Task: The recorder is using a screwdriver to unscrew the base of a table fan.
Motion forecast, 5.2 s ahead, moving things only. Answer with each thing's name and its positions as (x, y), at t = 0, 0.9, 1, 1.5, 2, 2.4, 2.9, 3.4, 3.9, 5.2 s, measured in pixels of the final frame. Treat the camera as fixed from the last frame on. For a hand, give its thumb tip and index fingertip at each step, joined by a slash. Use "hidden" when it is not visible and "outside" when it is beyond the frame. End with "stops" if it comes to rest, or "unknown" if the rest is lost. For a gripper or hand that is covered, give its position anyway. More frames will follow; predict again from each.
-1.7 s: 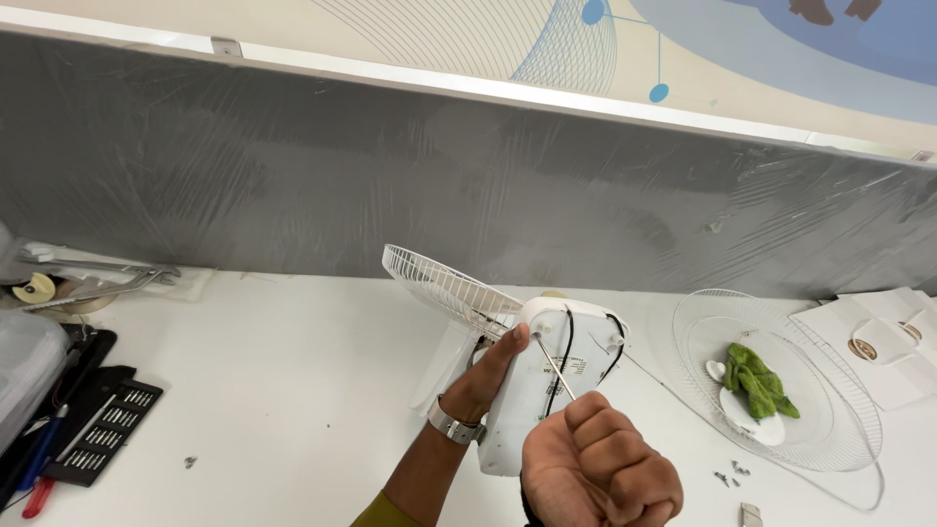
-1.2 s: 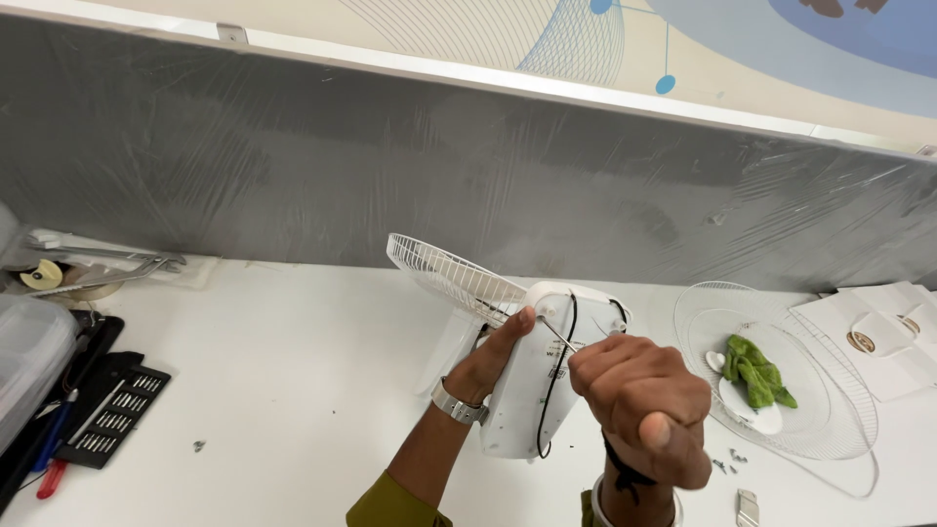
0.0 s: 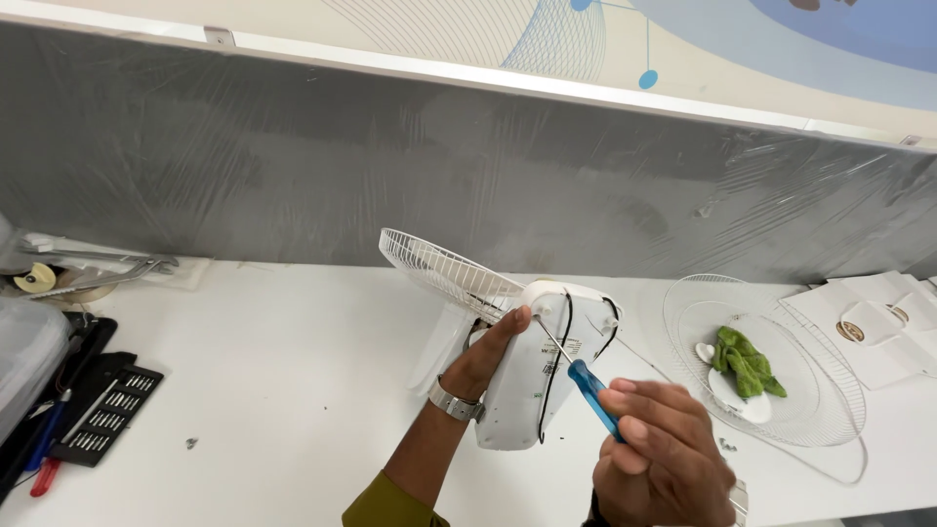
blue-handled screwdriver: (575, 367) (569, 382) (573, 379) (598, 395) (563, 392) (557, 390) (562, 387) (570, 381) (580, 362) (610, 387)
white table fan: (527, 346) (533, 348) (532, 348) (545, 362) (532, 350) (528, 343) (531, 342) (535, 346) (536, 341) (554, 366)
left hand: (524, 313)/(560, 319) (523, 319)/(556, 317) (519, 318)/(558, 318) (548, 335)/(577, 332) (520, 322)/(557, 322) (514, 316)/(553, 313) (517, 317)/(556, 315) (525, 315)/(559, 316) (521, 310)/(563, 316) (558, 336)/(583, 330)
right hand: (625, 442)/(633, 414) (602, 453)/(608, 448) (598, 456)/(602, 448) (625, 461)/(656, 447) (612, 461)/(609, 454) (606, 468)/(602, 451) unknown

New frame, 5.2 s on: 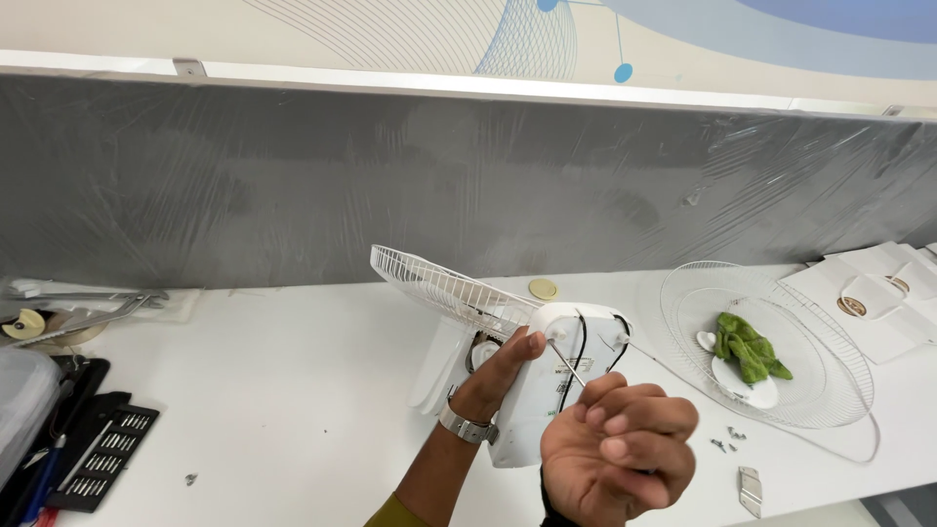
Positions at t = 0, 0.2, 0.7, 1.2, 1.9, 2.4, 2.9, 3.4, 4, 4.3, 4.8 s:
blue-handled screwdriver: (583, 385) (560, 388) (528, 391) (546, 372) (631, 414) (628, 357) (618, 356) (609, 343) (590, 336) (563, 316) (579, 321)
white table fan: (539, 366) (530, 357) (503, 348) (495, 343) (545, 366) (540, 338) (541, 336) (538, 333) (531, 334) (538, 325) (528, 322)
left hand: (538, 336)/(567, 328) (517, 328)/(551, 320) (483, 320)/(532, 317) (476, 313)/(532, 315) (532, 347)/(568, 341) (520, 300)/(571, 294) (520, 290)/(569, 287) (520, 295)/(568, 291) (510, 294)/(562, 285) (522, 291)/(572, 282) (508, 289)/(560, 280)
right hand: (658, 482)/(610, 448) (608, 468)/(595, 451) (585, 493)/(548, 469) (647, 458)/(598, 457) (647, 433)/(636, 465) (630, 373)/(645, 403) (605, 377)/(642, 394) (618, 363)/(611, 357) (594, 348)/(593, 378) (609, 363)/(599, 332) (587, 327)/(565, 337)

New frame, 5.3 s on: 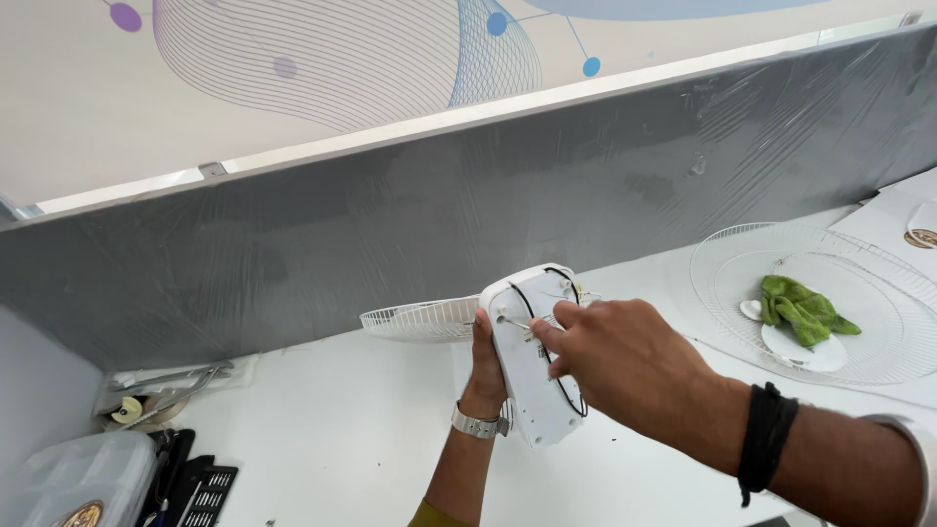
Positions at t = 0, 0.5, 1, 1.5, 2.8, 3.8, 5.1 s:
blue-handled screwdriver: (527, 328) (543, 328) (519, 320) (548, 331) (543, 331) (542, 336) (578, 336)
right hand: (557, 364)/(541, 322) (560, 346)/(539, 340) (560, 351)/(537, 313) (553, 338)/(539, 337) (582, 358)/(560, 325) (546, 339)/(538, 344) (566, 347)/(562, 323)

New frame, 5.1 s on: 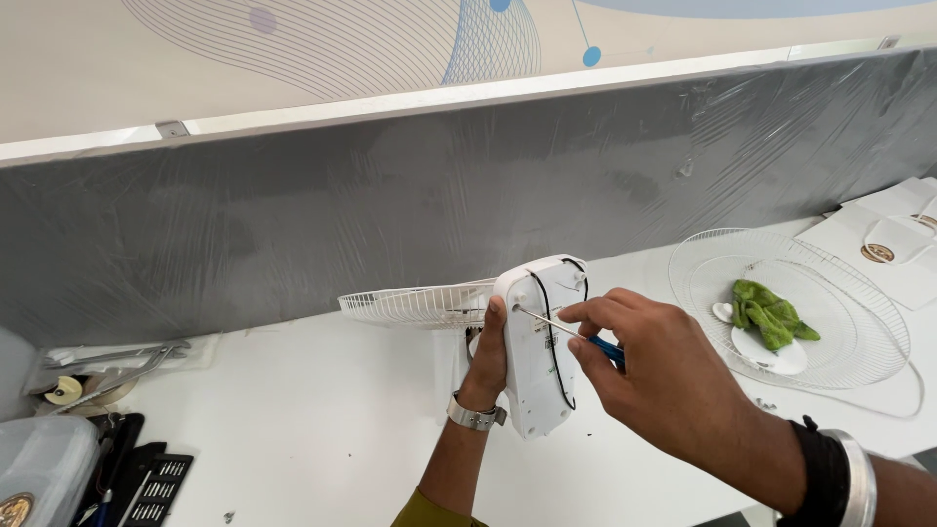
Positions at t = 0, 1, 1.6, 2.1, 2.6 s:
blue-handled screwdriver: (586, 338) (549, 325) (552, 339) (571, 326) (556, 331)
left hand: (493, 304)/(541, 284) (488, 299)/(541, 285) (496, 301)/(551, 290) (481, 299)/(532, 284) (475, 297)/(517, 277)
right hand: (574, 348)/(569, 324) (588, 362)/(580, 330) (561, 370)/(559, 359) (622, 346)/(628, 322) (606, 365)/(622, 358)

